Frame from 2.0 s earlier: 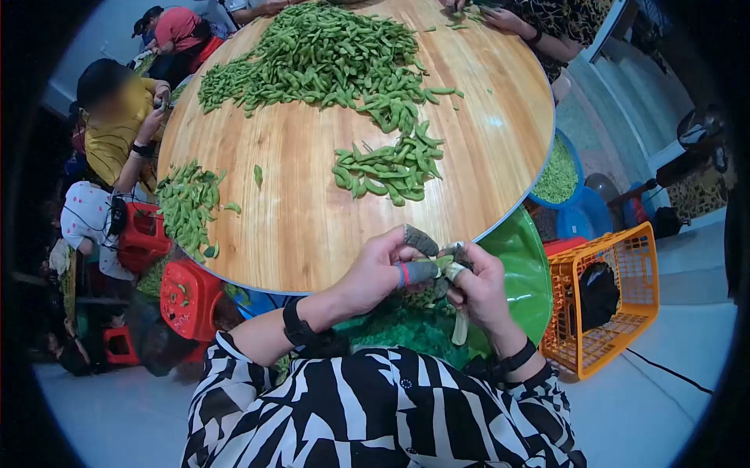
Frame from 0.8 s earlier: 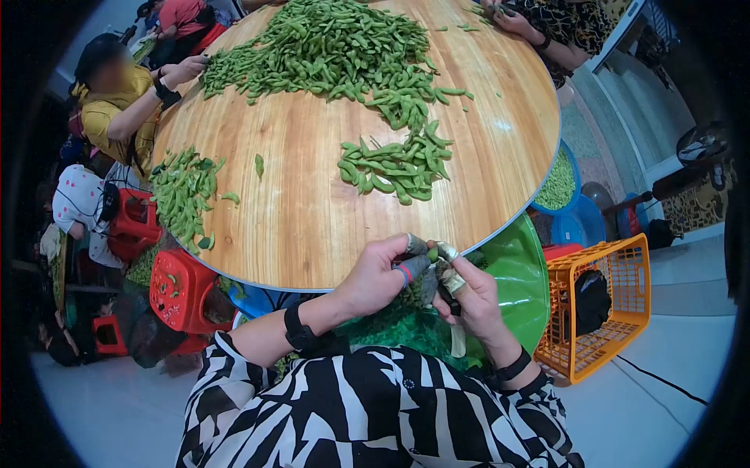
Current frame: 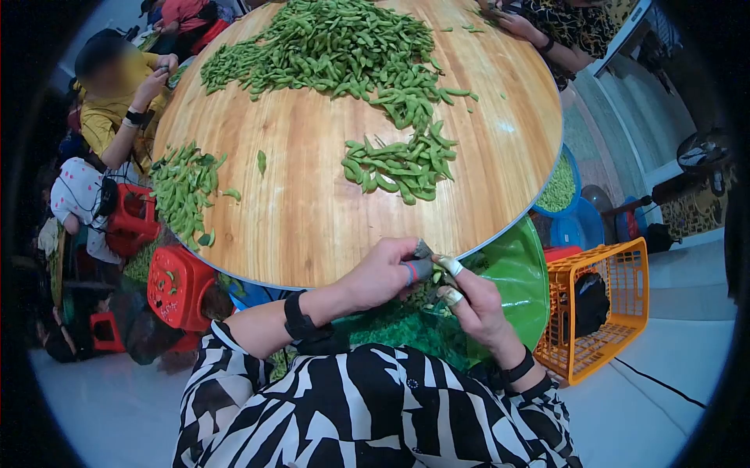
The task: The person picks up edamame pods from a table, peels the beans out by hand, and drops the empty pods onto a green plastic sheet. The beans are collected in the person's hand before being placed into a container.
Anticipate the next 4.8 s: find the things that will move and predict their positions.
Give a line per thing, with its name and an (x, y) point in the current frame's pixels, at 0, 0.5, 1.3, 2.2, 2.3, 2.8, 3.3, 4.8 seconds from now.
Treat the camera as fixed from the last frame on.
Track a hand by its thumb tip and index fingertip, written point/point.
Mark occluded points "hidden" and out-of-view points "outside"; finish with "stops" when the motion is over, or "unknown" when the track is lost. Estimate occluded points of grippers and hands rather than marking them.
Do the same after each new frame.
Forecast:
small knife with pale handle: hidden hidden (569, 207) (449, 304) (450, 305) (457, 312) (457, 319) hidden
green edamame pod: hidden hidden hidden (433, 238) (432, 239) (432, 254) (434, 255) hidden
left hand: (433, 267)/(436, 269) (320, 199)/(328, 188) (378, 189)/(382, 180) (424, 246)/(430, 231) (423, 245)/(429, 232) (418, 251)/(431, 246) (423, 268)/(427, 252) (394, 274)/(401, 259)
right hand: (447, 289)/(439, 258) (449, 292)/(444, 278) (614, 120)/(557, 97) (450, 255)/(432, 229) (449, 255)/(430, 229) (447, 264)/(428, 243) (451, 266)/(426, 245) (435, 301)/(434, 287)

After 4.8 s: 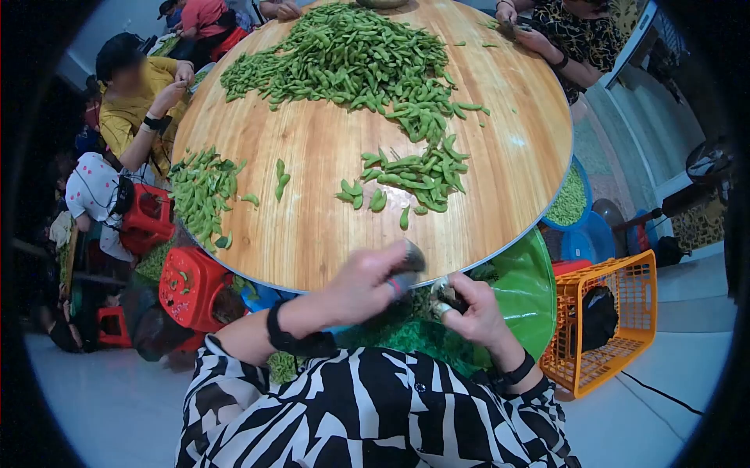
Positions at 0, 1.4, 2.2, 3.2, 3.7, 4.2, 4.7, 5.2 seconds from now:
green edamame pod: (404, 218) (442, 250) (443, 265) (442, 256) (442, 278) hidden hidden hidden
green edamame pod: (377, 201) (377, 201) (377, 201) (377, 201) (377, 201) (377, 201) (410, 222) (446, 245)
left hand: (404, 280)/(412, 266) (435, 256)/(430, 243) (431, 260)/(428, 252) (436, 255)/(442, 248) (429, 270)/(437, 270) (348, 216)/(362, 202) (404, 224)/(402, 211) (438, 257)/(439, 242)
right hand: (443, 308)/(443, 294) (459, 270)/(441, 243) (455, 279)/(438, 256) (452, 278)/(450, 255) (444, 289)/(450, 272) (436, 306)/(433, 295) (462, 268)/(442, 248) (462, 264)/(444, 241)

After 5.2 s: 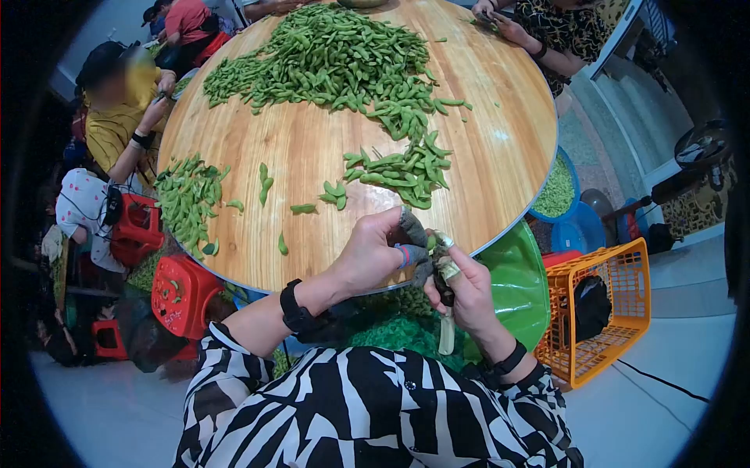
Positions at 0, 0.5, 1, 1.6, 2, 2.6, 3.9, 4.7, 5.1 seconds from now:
green edamame pod: (430, 242) (430, 250) (437, 271) hidden hidden hidden hidden hidden hidden
green edamame pod: hidden hidden hidden (430, 257) (430, 257) (431, 257) (403, 249) (420, 240) (421, 251)
left hand: (423, 254)/(423, 240) (423, 255)/(418, 238) (428, 265)/(429, 251) (313, 197)/(323, 185) (317, 195)/(325, 186) (414, 261)/(421, 251) (387, 252)/(390, 240) (409, 249)/(408, 233) (406, 240)/(406, 231)
right hand: (447, 260)/(428, 238) (442, 267)/(426, 241) (439, 286)/(434, 256) (430, 299)/(418, 278) (454, 269)/(450, 248) (478, 239)/(481, 212) (425, 272)/(400, 251) (437, 261)/(416, 236) (434, 266)/(420, 237)

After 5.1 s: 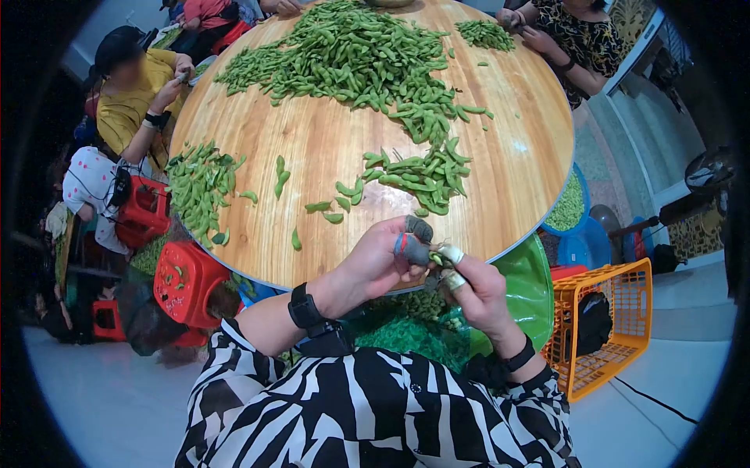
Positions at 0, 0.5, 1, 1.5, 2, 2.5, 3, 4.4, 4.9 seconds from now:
left hand: (424, 245)/(425, 236) (424, 256)/(428, 238) (299, 219)/(306, 207) (341, 189)/(355, 184) (385, 214)/(382, 204) (423, 250)/(420, 237) (423, 253)/(424, 242) (423, 260)/(433, 240) (433, 242)/(435, 243)
right hand: (449, 273)/(438, 244) (443, 281)/(441, 258) (443, 307)/(437, 291) (452, 290)/(438, 275) (455, 266)/(433, 245) (454, 259)/(433, 232) (457, 258)/(432, 239) stops

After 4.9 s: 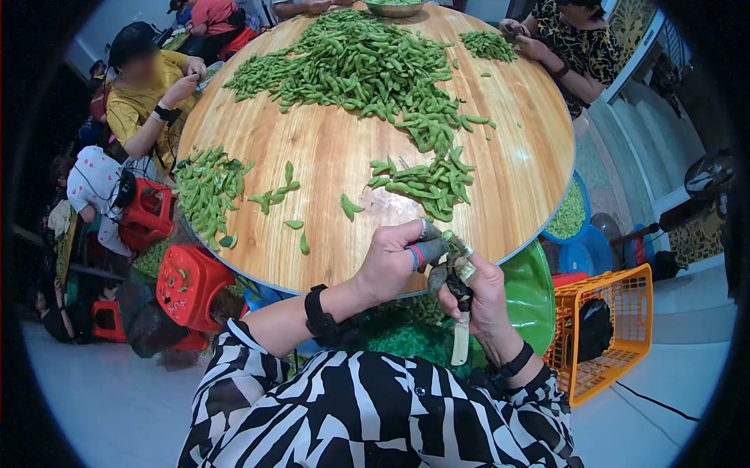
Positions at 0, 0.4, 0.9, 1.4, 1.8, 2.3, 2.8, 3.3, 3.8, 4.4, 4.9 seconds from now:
small knife with pale handle: (463, 321) (470, 316) (463, 321) (477, 319) (483, 311) (477, 314) (471, 317) (464, 321) (461, 320) (464, 319) hidden
green edamame pod: (449, 243) (451, 253) (454, 270) (453, 275) (440, 279) hidden hidden hidden hidden hidden hidden
green edamame pod: (348, 208) (348, 208) (348, 208) (348, 208) (348, 208) (348, 208) (348, 208) (380, 209) (441, 250) (443, 253) (445, 272)
left hand: (439, 246)/(440, 247) (441, 263)/(442, 257) (443, 279)/(445, 271) (441, 277)/(444, 276) (427, 280)/(430, 261) (427, 295)/(436, 280) (318, 214)/(328, 206) (371, 215)/(378, 203) (429, 252)/(433, 234) (432, 257)/(433, 231) (442, 260)/(445, 248)
right hand: (462, 261)/(440, 247) (466, 265)/(449, 255) (456, 272)/(451, 272) (461, 285)/(458, 281) (464, 281)/(469, 274) (440, 297)/(444, 289) (436, 322)/(433, 313) (460, 271)/(437, 261) (460, 265)/(438, 252) (458, 269)/(439, 248) (452, 286)/(446, 259)

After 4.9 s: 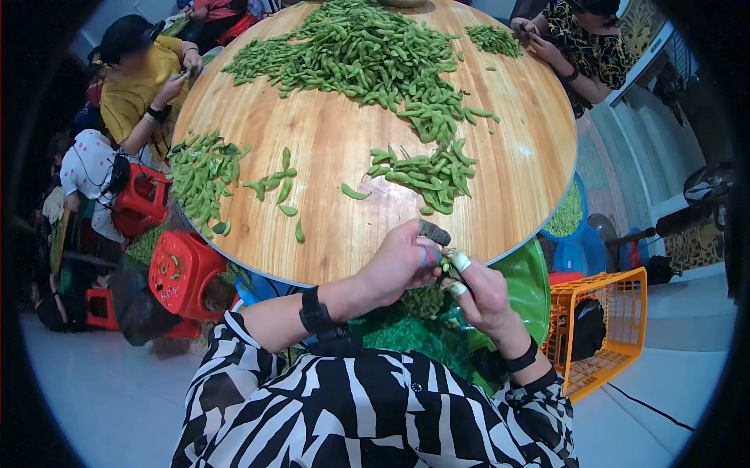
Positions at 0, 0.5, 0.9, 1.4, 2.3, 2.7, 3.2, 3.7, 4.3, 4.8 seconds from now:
small knife with pale handle: hidden hidden hidden (476, 319) (476, 322) (466, 308) (460, 308) (462, 307) (467, 307) (471, 307)
green edamame pod: (445, 266) (446, 282) hidden hidden hidden hidden hidden hidden hidden hidden
left hand: (443, 253)/(445, 241) (432, 286)/(440, 269) (432, 291)/(434, 276) (378, 215)/(387, 199) (425, 213)/(426, 207) (443, 239)/(445, 231) (443, 241)/(440, 219) (437, 241)/(436, 218) (445, 243)/(446, 225) (441, 246)/(444, 227)
right hand: (451, 280)/(447, 253) (451, 296)/(457, 281) (447, 297)/(457, 285) (454, 290)/(452, 293) (486, 266)/(464, 252) (471, 256)/(452, 238) (463, 256)/(447, 232) (456, 257)/(443, 232) (461, 274)/(451, 244) (467, 258)/(450, 236)

